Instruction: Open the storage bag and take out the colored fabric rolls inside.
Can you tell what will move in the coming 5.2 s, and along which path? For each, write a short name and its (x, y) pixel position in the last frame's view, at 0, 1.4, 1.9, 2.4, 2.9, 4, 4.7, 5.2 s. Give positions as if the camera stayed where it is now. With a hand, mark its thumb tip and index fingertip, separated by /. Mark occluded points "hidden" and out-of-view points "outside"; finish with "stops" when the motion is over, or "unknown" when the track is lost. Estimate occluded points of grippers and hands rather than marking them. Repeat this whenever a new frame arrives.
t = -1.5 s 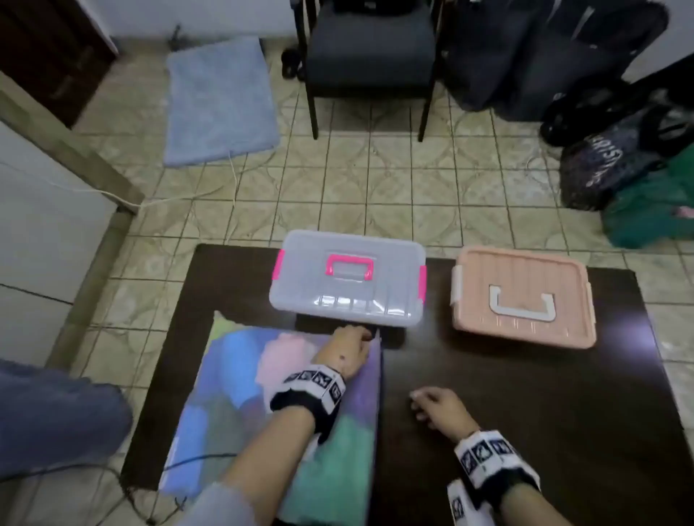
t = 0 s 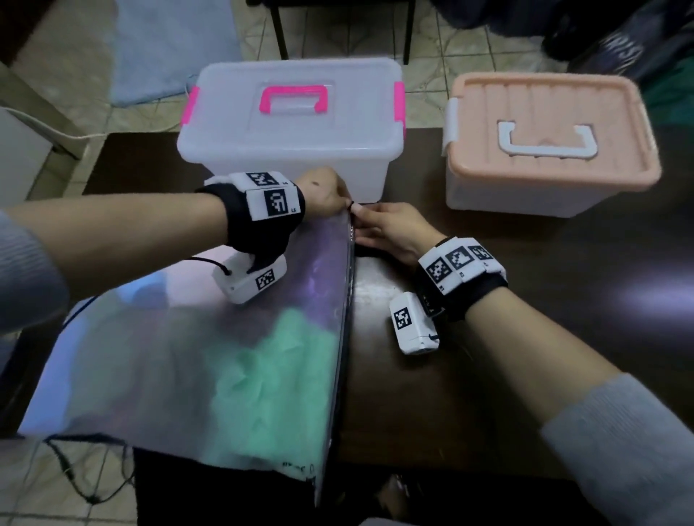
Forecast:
translucent zippered storage bag: (206, 347) (219, 356) (196, 359) (193, 363) (191, 354) (385, 330) (370, 334) (383, 331)
brown fabric roll: hidden hidden hidden hidden hidden (462, 277) (468, 304) (667, 278)
left hand: (347, 198)/(347, 198) (350, 298)/(329, 298) (330, 290)/(328, 328) (334, 292)/(325, 328) (284, 275)/(295, 289) (406, 229)/(449, 233) (390, 226)/(451, 241) (439, 243)/(467, 243)
right hand: (351, 207)/(351, 212) (330, 334)/(342, 343) (333, 386)/(342, 390) (325, 497)/(328, 507) (330, 323)/(332, 340) (548, 302)/(556, 326) (426, 251)/(444, 275) (637, 227)/(620, 254)

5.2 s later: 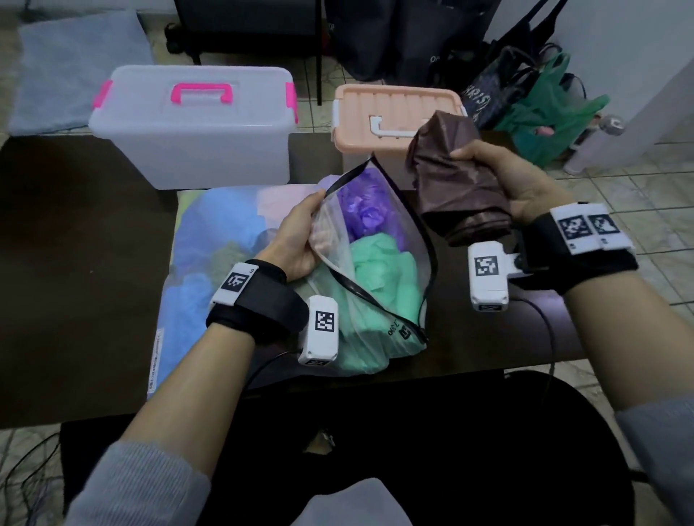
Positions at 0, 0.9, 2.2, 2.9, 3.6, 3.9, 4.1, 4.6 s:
brown fabric roll: (458, 179) (511, 208) (571, 223) stops
purple fabric roll: (369, 208) (369, 208) (369, 211) (369, 212) (495, 204) (506, 194) (478, 209) (491, 215)
left hand: (328, 194)/(351, 197) (333, 194)/(355, 199) (325, 189)/(361, 204) (345, 195)/(362, 208) (341, 195)/(358, 201) (341, 197)/(358, 203) (340, 197)/(359, 209) (353, 207)/(358, 238)
right hand: (446, 159)/(431, 169) (488, 218)/(525, 201) (373, 192)/(383, 215) (358, 221)/(375, 233) (479, 201)/(506, 204) (486, 207)/(529, 192) (460, 222)/(503, 203) (448, 204)/(467, 196)

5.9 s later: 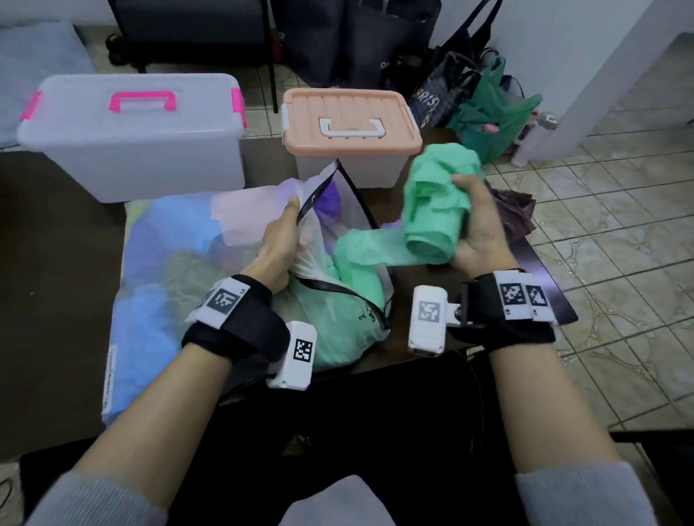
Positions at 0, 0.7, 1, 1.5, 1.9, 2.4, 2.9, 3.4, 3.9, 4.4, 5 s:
mint green fabric roll: (436, 204) (515, 276) (509, 280) (513, 266) (512, 264) (515, 271) stops
mint green fabric roll: (363, 277) (363, 277) (363, 277) (363, 277) (363, 277) (360, 267) (408, 231) (483, 268) (473, 273) (485, 270) (464, 276)
left hand: (294, 194)/(310, 215) (293, 203)/(308, 221) (291, 205)/(303, 219) (292, 204)/(304, 220) (296, 203)/(306, 223) (297, 206)/(310, 235) (299, 206)/(312, 233) (301, 206)/(313, 232) (301, 208)/(313, 232) (301, 208)/(311, 239) (283, 204)/(286, 240)
right hand: (448, 180)/(428, 169) (483, 274)/(528, 245) (487, 275)/(512, 249) (487, 265)/(508, 235) (488, 239)/(509, 223) (340, 262)/(377, 257) (399, 212)/(399, 212) (465, 271)/(499, 254) (465, 276)/(488, 265) (455, 249)/(478, 225) (319, 264)/(328, 282)

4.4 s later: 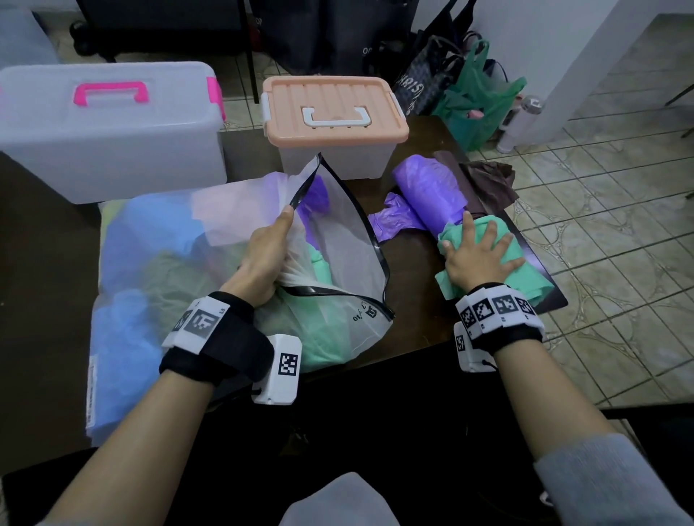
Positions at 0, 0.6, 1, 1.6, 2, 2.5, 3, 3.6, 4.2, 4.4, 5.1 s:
mint green fabric roll: (322, 306) (317, 296) (318, 291) (329, 260) (415, 185) (438, 266) (432, 274) (409, 278) stops
purple fabric roll: (310, 209) (310, 209) (310, 209) (310, 209) (310, 209) (310, 209) (310, 209) (293, 218) (371, 186) (418, 156) (399, 188)
left hand: (287, 203)/(300, 235) (268, 199)/(273, 236) (258, 208)/(262, 242) (254, 209)/(261, 240) (257, 207)/(265, 238) (259, 211)/(269, 242) (247, 197)/(241, 225) (237, 205)/(235, 240) (239, 206)/(242, 238) stops
right hand: (446, 239)/(467, 214) (309, 260)/(319, 278) (300, 282)/(315, 285) (325, 255)/(323, 253) (412, 166)/(413, 163) (422, 257)/(448, 229) (389, 248)/(407, 226) (291, 246)/(307, 206) (378, 202)/(378, 197) (415, 165)/(428, 145) (400, 216)/(413, 182)

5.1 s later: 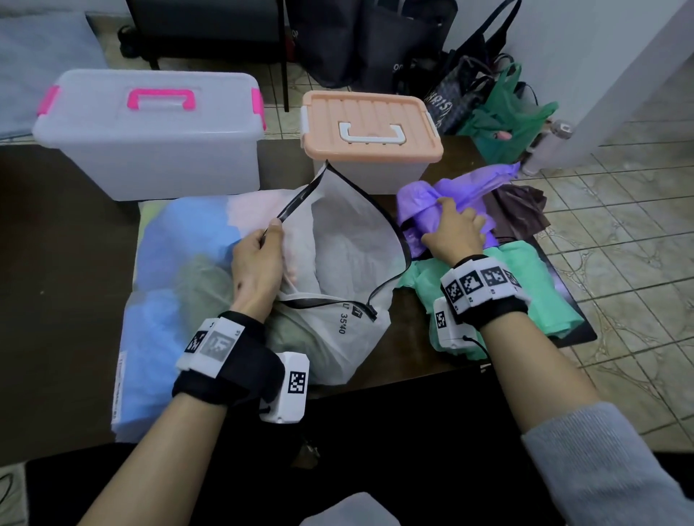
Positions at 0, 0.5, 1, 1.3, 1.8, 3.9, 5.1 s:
translucent zippered storage bag: (258, 291) (258, 290) (258, 290) (264, 291) (274, 285) (251, 246) (201, 287)
purple fabric roll: (432, 208) (429, 211) (414, 220) stops
left hand: (275, 216)/(275, 249) (275, 216)/(274, 252) (275, 210)/(282, 241) (220, 197)/(218, 200) (151, 276)/(128, 279) (1, 31)/(55, 83) (336, 180)/(296, 202)
right hand: (429, 236)/(444, 202) (422, 227)/(445, 198) (413, 249)/(428, 221) (416, 250)/(428, 222) (419, 249)/(428, 222) (417, 244)/(429, 220) (382, 251)/(382, 246)

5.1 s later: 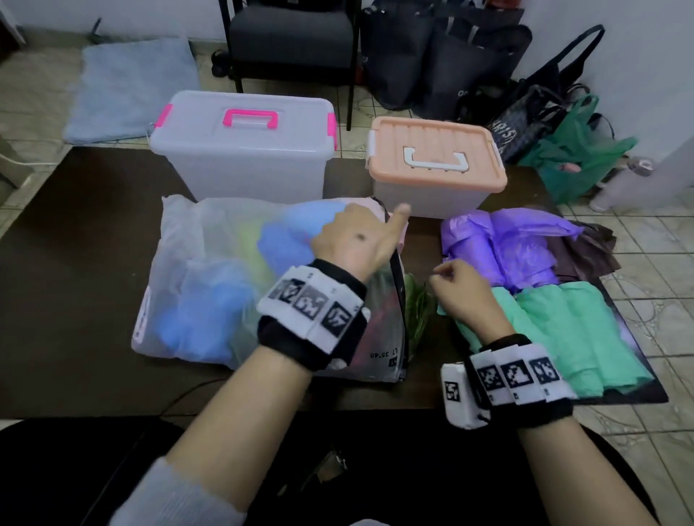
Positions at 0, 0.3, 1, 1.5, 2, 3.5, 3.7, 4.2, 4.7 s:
olive green fabric roll: (415, 312) (407, 299) (444, 258) (439, 249) (446, 254) stops
olive green fabric roll: hidden (350, 277) (350, 277) (350, 277) (350, 277) (485, 208) (474, 232) (477, 237) (480, 238)
left hand: (400, 203)/(358, 219) (350, 232)/(353, 250) (300, 209)/(301, 232) (298, 226)/(309, 232) (302, 228)/(314, 234) (304, 230)/(326, 234) (305, 231)/(328, 235) (304, 230)/(325, 235) (303, 232)/(322, 238)
right hand: (434, 275)/(434, 270) (382, 311)/(390, 312) (428, 244)/(439, 241) (437, 251)/(458, 233) (391, 216)/(393, 265) (478, 175)/(484, 189) (454, 205)/(474, 212) (464, 214)/(493, 223) (378, 247)/(396, 280)

